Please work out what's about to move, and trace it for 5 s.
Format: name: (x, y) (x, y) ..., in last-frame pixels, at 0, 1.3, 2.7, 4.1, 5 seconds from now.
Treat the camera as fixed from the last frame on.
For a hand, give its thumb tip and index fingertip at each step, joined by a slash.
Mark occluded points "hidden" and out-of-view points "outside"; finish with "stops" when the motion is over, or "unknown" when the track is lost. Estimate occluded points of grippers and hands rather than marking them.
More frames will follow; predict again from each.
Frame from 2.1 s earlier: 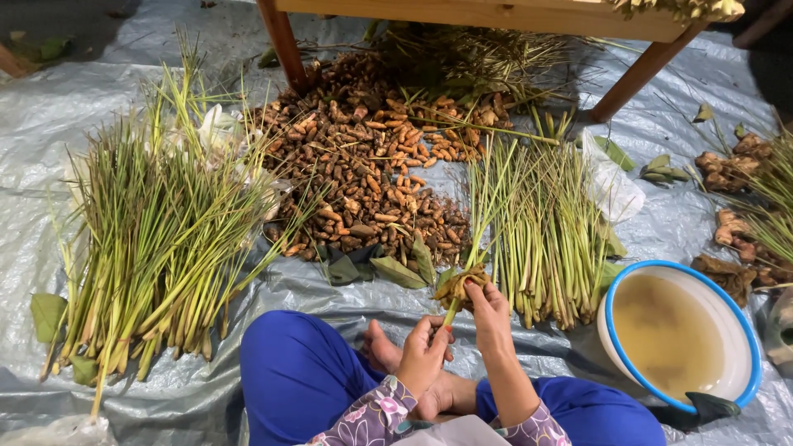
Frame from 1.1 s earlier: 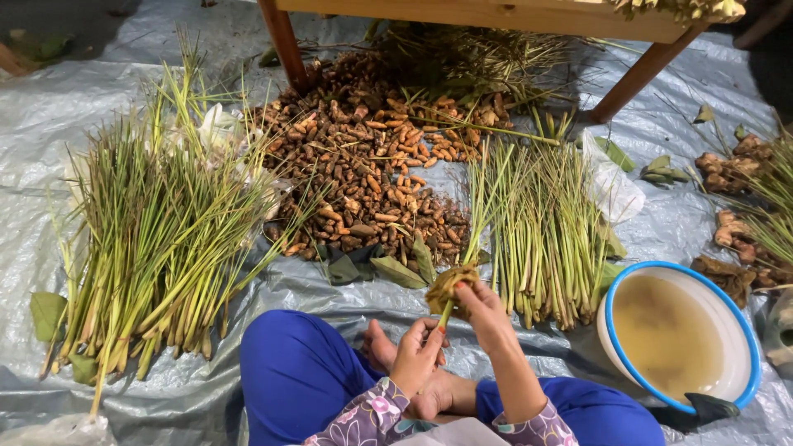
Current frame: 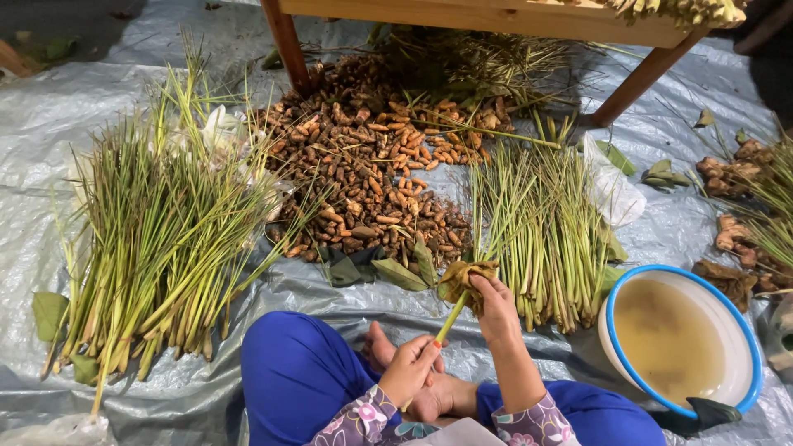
brownish-yellow wiping rag: (467, 280) (488, 261) (500, 238) (532, 261) (537, 316)
pale yellow-green lemongrass stalk: (458, 307) (460, 310) (448, 312) (400, 256) (407, 244)
left hand: (438, 341)/(448, 347) (419, 366)/(431, 373) (400, 376)/(413, 383) (393, 285)/(396, 287) (483, 292)/(479, 297)
right hand: (472, 277)/(472, 276) (495, 256)/(495, 253) (509, 232)/(506, 231) (538, 283)/(540, 271) (548, 320)/(542, 307)

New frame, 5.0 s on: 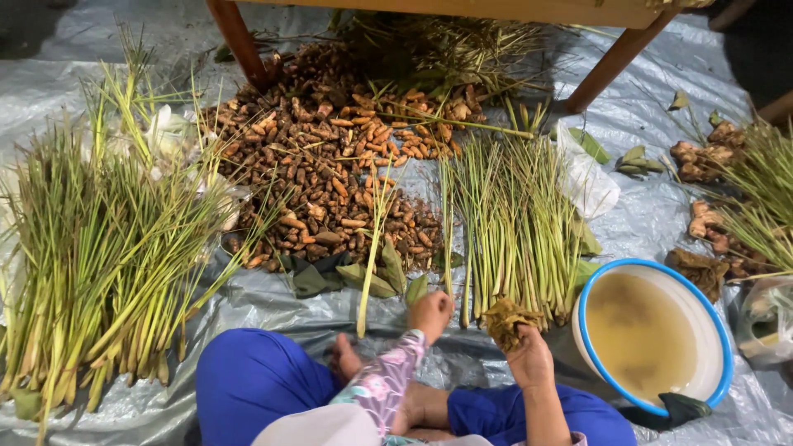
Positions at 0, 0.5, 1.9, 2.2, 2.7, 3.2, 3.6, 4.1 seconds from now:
brownish-yellow wiping rag: (508, 322) (506, 322) (439, 329) (437, 324) (447, 317) (440, 324) (444, 317) (436, 320)
green lemongrass stalk: (468, 245) (471, 238) (464, 269) (464, 271) (466, 282) stops
left hand: (452, 300)/(449, 306) (475, 316)/(463, 316) (443, 343)/(449, 334) (444, 343)/(449, 335) (446, 359)/(447, 359) (444, 356)/(447, 357) (448, 363)/(448, 369) (445, 350)/(449, 351)
right hand: (519, 326)/(513, 312) (518, 326)/(512, 312) (446, 323)/(440, 322) (450, 320)/(444, 321) (460, 311)/(453, 313) (453, 317)/(448, 321) (457, 311)/(449, 315) (450, 317)/(443, 324)

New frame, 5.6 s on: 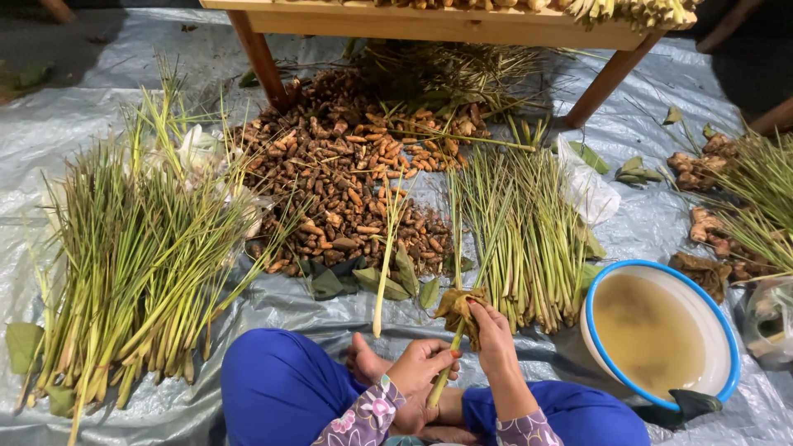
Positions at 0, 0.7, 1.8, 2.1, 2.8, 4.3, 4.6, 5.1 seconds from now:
brownish-yellow wiping rag: (458, 310) (454, 310) (463, 301) (465, 299) (472, 292) (478, 280) stops
green lemongrass stalk: (473, 297) (466, 299) (463, 312) (461, 314) (459, 320) (446, 329) stops
left hand: (456, 352)/(461, 356) (449, 342)/(454, 343) (444, 353)/(449, 358) (441, 357)/(446, 362) (436, 365)/(439, 371) (422, 373)/(425, 378) stops
right hand: (470, 302)/(464, 305) (464, 304)/(464, 311) (474, 296)/(469, 295) (474, 293)/(470, 292) (482, 286)/(476, 286) (492, 272)/(488, 271) stops

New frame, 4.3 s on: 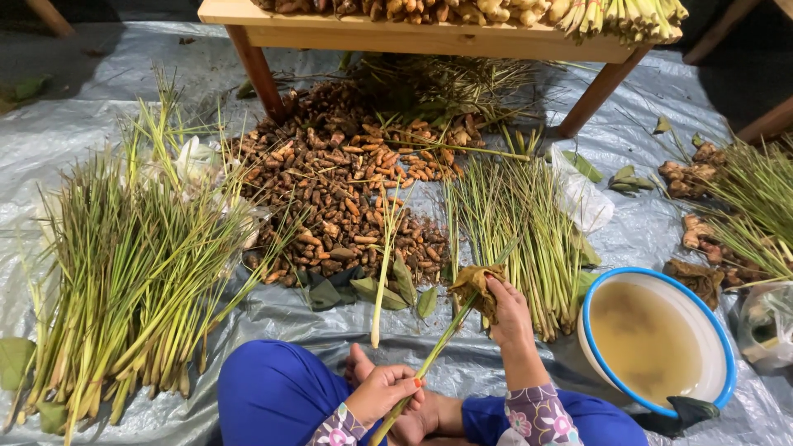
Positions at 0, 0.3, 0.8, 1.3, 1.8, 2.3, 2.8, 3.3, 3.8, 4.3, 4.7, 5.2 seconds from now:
brownish-yellow wiping rag: (476, 287) (473, 286) (473, 285) (477, 283) (482, 279) (483, 278) (487, 272) (493, 268) (499, 265) (511, 258) (546, 263) (559, 266)
green lemongrass stalk: (445, 337) (445, 336) (443, 338) (440, 339) (437, 341) (434, 343) (430, 344) (426, 343) (422, 343) (410, 347) (412, 317) (424, 297)
left hand: (422, 381)/(424, 387) (420, 381)/(423, 388) (419, 386)/(420, 391) (414, 386)/(415, 391) (407, 391)/(409, 397) (404, 393)/(404, 399) (400, 393)/(403, 397) (395, 389)/(399, 392) (388, 385)/(392, 390) (384, 382)/(388, 388) (406, 345)/(410, 347) (419, 325)/(424, 328)
right hand: (489, 280)/(485, 278) (488, 280)/(481, 280) (486, 280)/(480, 279) (491, 277)/(483, 275) (493, 274)/(491, 274) (494, 269)/(490, 267) (497, 267)/(496, 264) (500, 263)/(499, 260) (507, 259)/(507, 255) (527, 254)/(529, 251) (559, 269)/(561, 256) (557, 284)/(555, 270)

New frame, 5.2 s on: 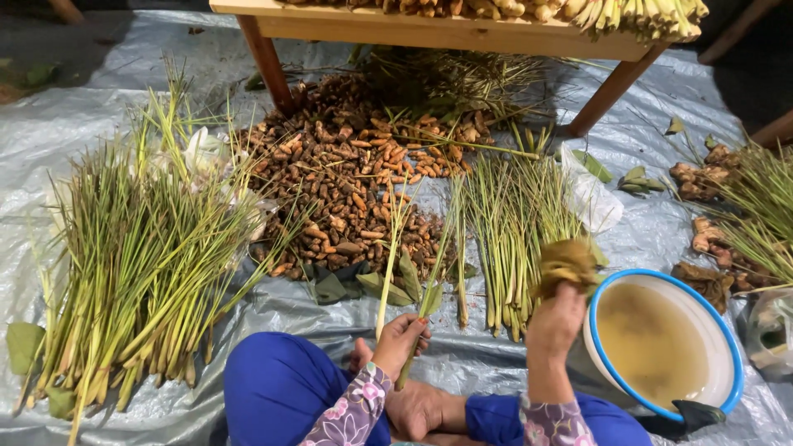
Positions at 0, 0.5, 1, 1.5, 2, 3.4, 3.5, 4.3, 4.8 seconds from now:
brownish-yellow wiping rag: (566, 266) (446, 311) (450, 316) (455, 313) (471, 299) (458, 312) (456, 308) (451, 344) (454, 343)
green lemongrass stalk: (429, 294) (454, 286) (459, 269) (475, 263) (464, 260) (475, 275) (461, 269) (430, 248) (444, 243)
left hand: (423, 321)/(428, 325) (439, 325)/(438, 321) (443, 338)/(449, 332) (453, 344)/(457, 346) (444, 339)/(445, 334) (449, 365)/(459, 351) (446, 356)/(456, 341) (444, 321)/(453, 309) (447, 321)/(451, 316)
right hand: (564, 284)/(562, 270) (450, 314)/(442, 315) (455, 317)/(443, 325) (458, 310)/(453, 315) (488, 297)/(472, 299) (473, 305)/(467, 309) (477, 307)/(466, 310) (450, 333)/(447, 336) (452, 335)/(449, 332)

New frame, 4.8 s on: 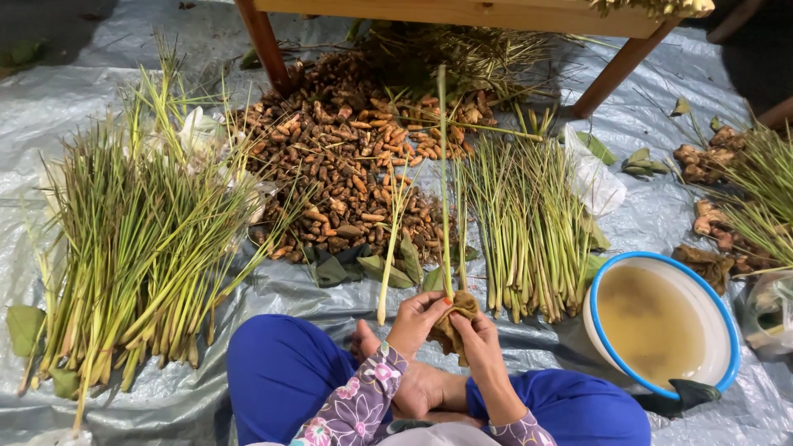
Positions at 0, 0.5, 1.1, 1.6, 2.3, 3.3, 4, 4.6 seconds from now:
brownish-yellow wiping rag: (456, 322) (458, 307) (464, 300) (460, 303) (456, 296) (454, 292) (464, 286) (475, 277)
green lemongrass stalk: (446, 223) (462, 222) (484, 236) (481, 245) (472, 271) (462, 285) (456, 302) (454, 309)
left hand: (449, 301)/(453, 296) (445, 310)/(452, 295) (456, 329)/(461, 322) (454, 323)/(461, 317) (451, 333)/(458, 339) (443, 324)/(452, 336) (435, 342)/(441, 355) (426, 354)/(430, 366)
right hand: (454, 315)/(450, 312) (461, 308)/(449, 308) (466, 288)/(462, 290) (462, 292)/(459, 294) (462, 281)/(447, 283) (459, 278)/(446, 278) (469, 271)/(457, 271) (480, 264)/(470, 261)

